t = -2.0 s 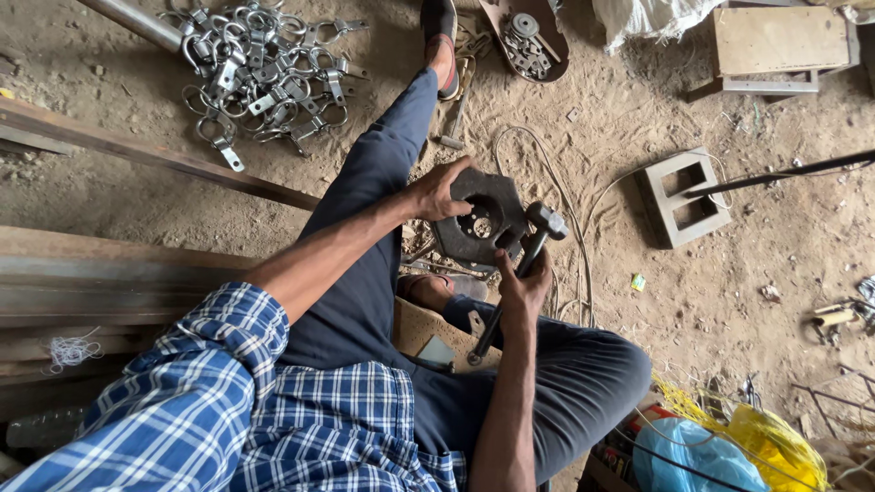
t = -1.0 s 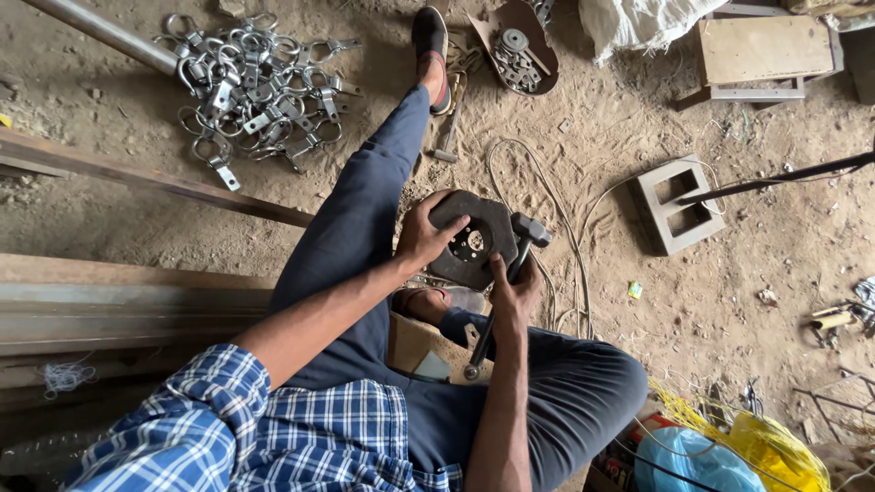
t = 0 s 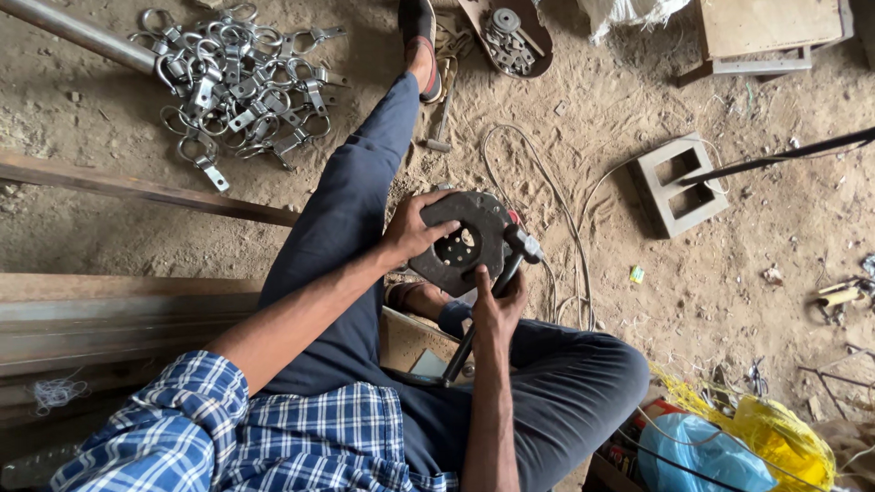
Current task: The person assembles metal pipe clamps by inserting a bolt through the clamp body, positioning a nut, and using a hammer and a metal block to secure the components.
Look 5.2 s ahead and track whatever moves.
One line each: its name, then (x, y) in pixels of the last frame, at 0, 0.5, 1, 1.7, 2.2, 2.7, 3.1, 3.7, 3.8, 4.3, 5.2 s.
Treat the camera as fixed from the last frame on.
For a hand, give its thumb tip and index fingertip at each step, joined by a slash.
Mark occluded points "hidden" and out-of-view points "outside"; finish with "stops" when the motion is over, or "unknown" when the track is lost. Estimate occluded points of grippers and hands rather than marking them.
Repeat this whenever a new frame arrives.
dark hexagonal metal block: (462, 243) (464, 236) (459, 231) (457, 206) (484, 178) (488, 176) (491, 178) (490, 178) (489, 177) (489, 181) (487, 169)
steel hammer with dark handle: (498, 290) (506, 281) (503, 284) (555, 314) (556, 312) (539, 311) (526, 306) stops
left hand: (459, 227)/(461, 195) (461, 221)/(461, 186) (484, 261)/(467, 225) (492, 245)/(464, 230) (531, 181)/(508, 182) (538, 180)/(511, 173) (539, 179)/(511, 171) (540, 180)/(515, 169) (540, 180)/(515, 169) (540, 178)/(513, 165) (541, 166)/(515, 162)
right hand: (480, 266)/(497, 259) (487, 262)/(514, 255) (490, 264)/(504, 260) (558, 284)/(559, 285) (558, 280)/(557, 283) (546, 275)/(543, 280) (531, 270)/(529, 278) (525, 270)/(522, 276) (525, 270)/(521, 276) (525, 269)/(521, 277) (531, 269)/(530, 275)

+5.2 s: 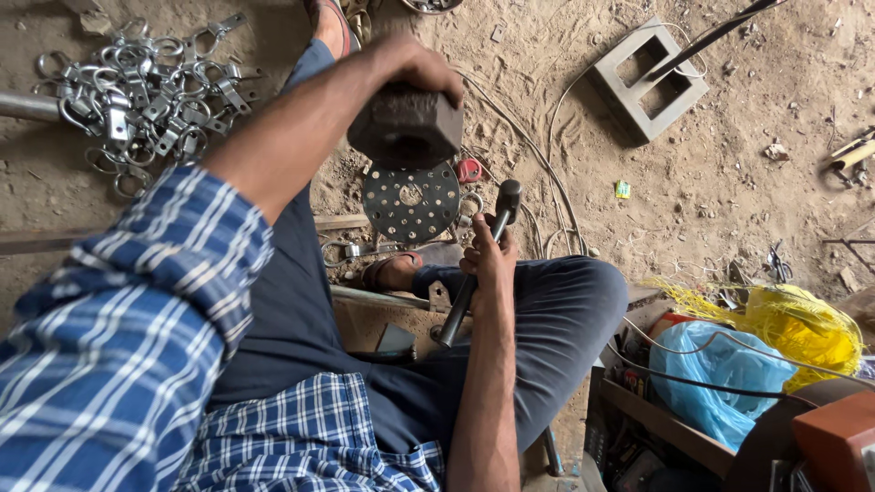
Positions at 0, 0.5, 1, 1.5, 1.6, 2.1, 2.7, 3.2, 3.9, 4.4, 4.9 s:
dark hexagonal metal block: (406, 126) (396, 174) (411, 204) (409, 211) (411, 210) (414, 211) (413, 203) (414, 209) (414, 212) (419, 212) (421, 211)
steel hammer with dark handle: (485, 256) (491, 261) (482, 261) (467, 254) (458, 256) (462, 249) (458, 238) (456, 260) (453, 274) stops
left hand: (458, 105)/(436, 109) (456, 178)/(427, 184) (449, 254)/(432, 209) (400, 207)/(376, 159) (399, 203)/(377, 157) (402, 203)/(374, 161) (403, 200)/(381, 166) (400, 205)/(390, 166) (401, 207)/(395, 167) stops
right hand: (476, 220)/(480, 226) (481, 227)/(488, 233) (462, 230)/(480, 236) (433, 228)/(463, 228) (425, 226)/(449, 228) (431, 224)/(458, 213) (424, 212)/(460, 200) (424, 225)/(451, 227) (423, 226)/(443, 243) (428, 227)/(456, 239) (428, 227)/(458, 238)

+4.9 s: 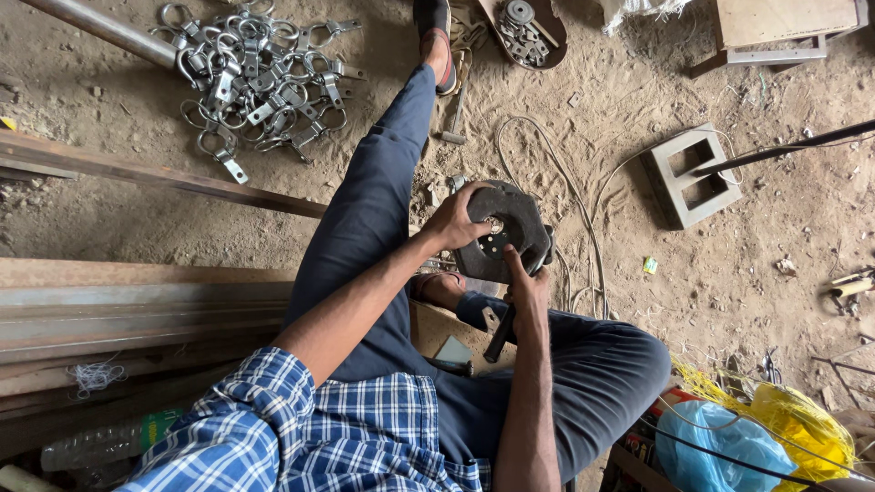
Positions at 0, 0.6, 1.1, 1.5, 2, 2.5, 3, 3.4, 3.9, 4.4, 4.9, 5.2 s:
steel hammer with dark handle: (521, 297) (521, 296) (522, 296) (522, 295) (522, 295) (521, 294) (523, 286) (532, 275) (542, 259) (547, 255) (542, 261) (537, 269)
left hand: (492, 228)/(491, 190) (490, 229)/(492, 192) (490, 228)/(491, 190) (491, 227)/(490, 189) (488, 226)/(490, 189) (489, 226)/(490, 185) (499, 215)/(510, 199) (499, 214)/(517, 200) (502, 213)/(508, 188) (490, 180)/(501, 184) (501, 213)/(505, 185) (499, 217)/(507, 189)
right hand: (508, 251)/(522, 267) (509, 251)/(520, 269) (508, 251)/(522, 269) (508, 250)/(521, 269) (508, 250)/(521, 267) (508, 249)/(520, 266) (509, 246)/(521, 261) (508, 248)/(544, 247) (513, 239)/(543, 239) (518, 233)/(544, 231) (521, 240)/(546, 240) (519, 243)/(540, 245)

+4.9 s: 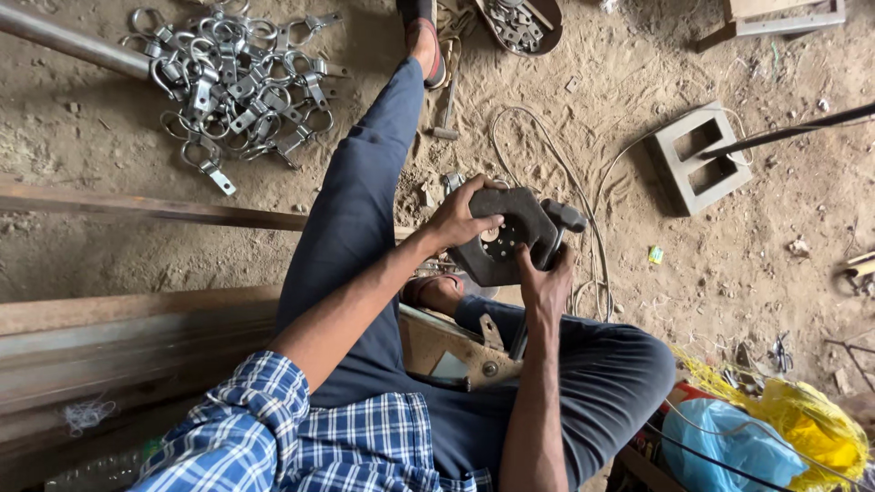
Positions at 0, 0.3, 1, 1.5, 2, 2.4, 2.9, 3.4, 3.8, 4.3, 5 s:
dark hexagonal metal block: (502, 236) (502, 239) (501, 238) (504, 258) (504, 254) (505, 248) (505, 242) stops
steel hammer with dark handle: (544, 271) (540, 279) (536, 289) (546, 307) (539, 305) (534, 305) (531, 303) (526, 308) (528, 309) (526, 307) (520, 309)
left hand: (500, 224)/(503, 194) (498, 227)/(506, 198) (499, 223)/(491, 200) (499, 247)/(486, 206) (500, 242)/(484, 207) (492, 244)/(467, 207) (492, 236)/(470, 209) (495, 227)/(489, 186) (482, 248)/(484, 189) (483, 277)/(468, 193) (484, 238)/(466, 198)
right hand: (521, 250)/(547, 248) (519, 254)/(542, 253) (520, 252)/(541, 262) (521, 280)/(545, 276) (523, 268)/(533, 268) (522, 260)/(530, 269) (521, 258)/(531, 270) (519, 259)/(522, 275) (519, 258)/(522, 274) (524, 253)/(521, 272) (541, 250)/(530, 264)

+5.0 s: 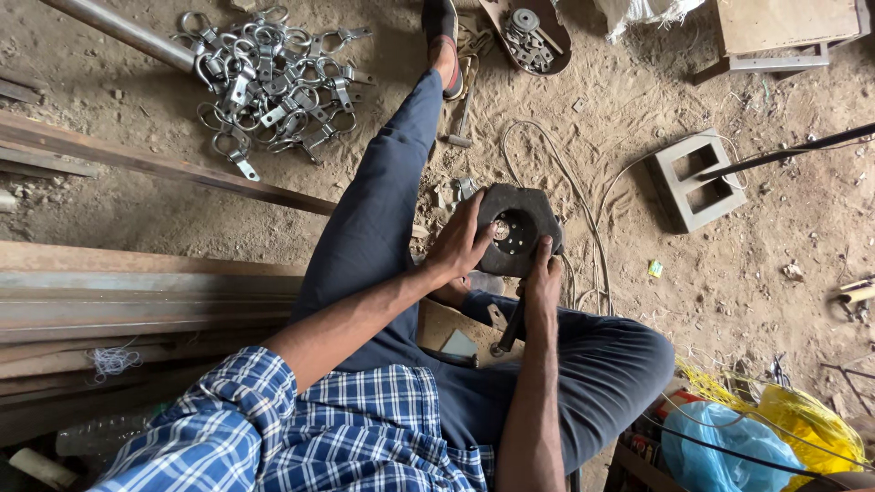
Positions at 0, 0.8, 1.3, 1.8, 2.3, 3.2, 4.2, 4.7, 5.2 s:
steel hammer with dark handle: (526, 299) (572, 255) (562, 279) (559, 271) (555, 269) (552, 262) (555, 289) (697, 435) outside
left hand: (494, 227)/(479, 189) (499, 230)/(483, 183) (496, 228)/(510, 184) (499, 226)/(524, 180) (495, 242)/(473, 209) (496, 227)/(475, 193) (444, 430)/(442, 399) (460, 410)/(447, 407) (486, 319)/(479, 324)
right hand: (549, 241)/(537, 259) (544, 244)/(580, 228) (536, 262)/(570, 248) (543, 248)/(567, 244) (551, 247)/(551, 251) (555, 240)/(546, 243) (575, 257)/(554, 265) (663, 431)/(679, 411) outside/(578, 485)

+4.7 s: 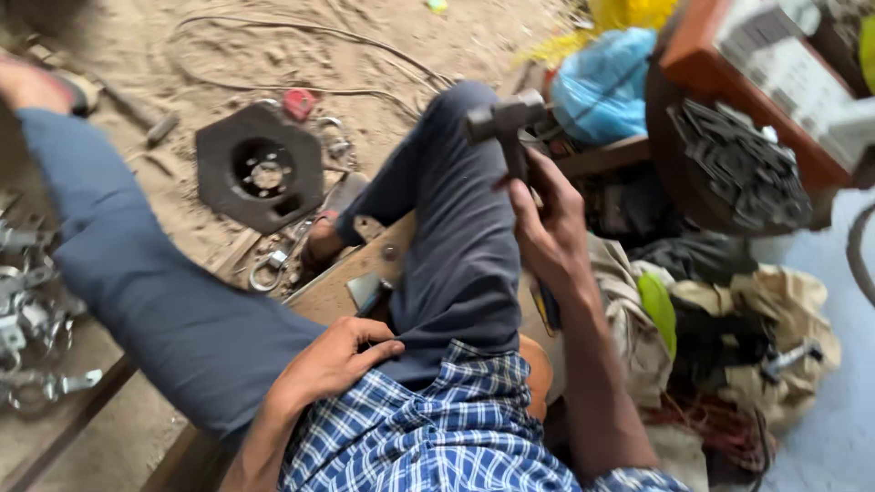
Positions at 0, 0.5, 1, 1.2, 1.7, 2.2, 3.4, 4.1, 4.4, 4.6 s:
steel hammer with dark handle: (520, 171) (538, 275) (521, 270) (516, 266) stops
short steel punch rod: (376, 305) (376, 305) (376, 305) (376, 305) (376, 305) (376, 305) (376, 305) (353, 315) (353, 289) (354, 265)
small flat metal plate: hidden hidden hidden hidden (748, 168) (750, 197) (263, 229) (228, 202) hidden hidden
left hand: (400, 345)/(396, 349) (337, 265)/(343, 268) (337, 242)/(342, 235) (334, 234)/(337, 228) (335, 234)/(336, 227) (332, 232)/(332, 223) (270, 230)/(257, 220) (238, 212)/(229, 197) (319, 274)/(313, 248) (358, 282)/(348, 256)
right hand: (513, 182)/(511, 147) (524, 294)/(536, 254) (505, 284)/(521, 251) (616, 234)/(610, 233) (749, 180)/(757, 158) (747, 206)/(752, 188) (437, 246)/(426, 216) (367, 308)/(356, 295) (358, 304)/(344, 282) (345, 289)/(319, 247)

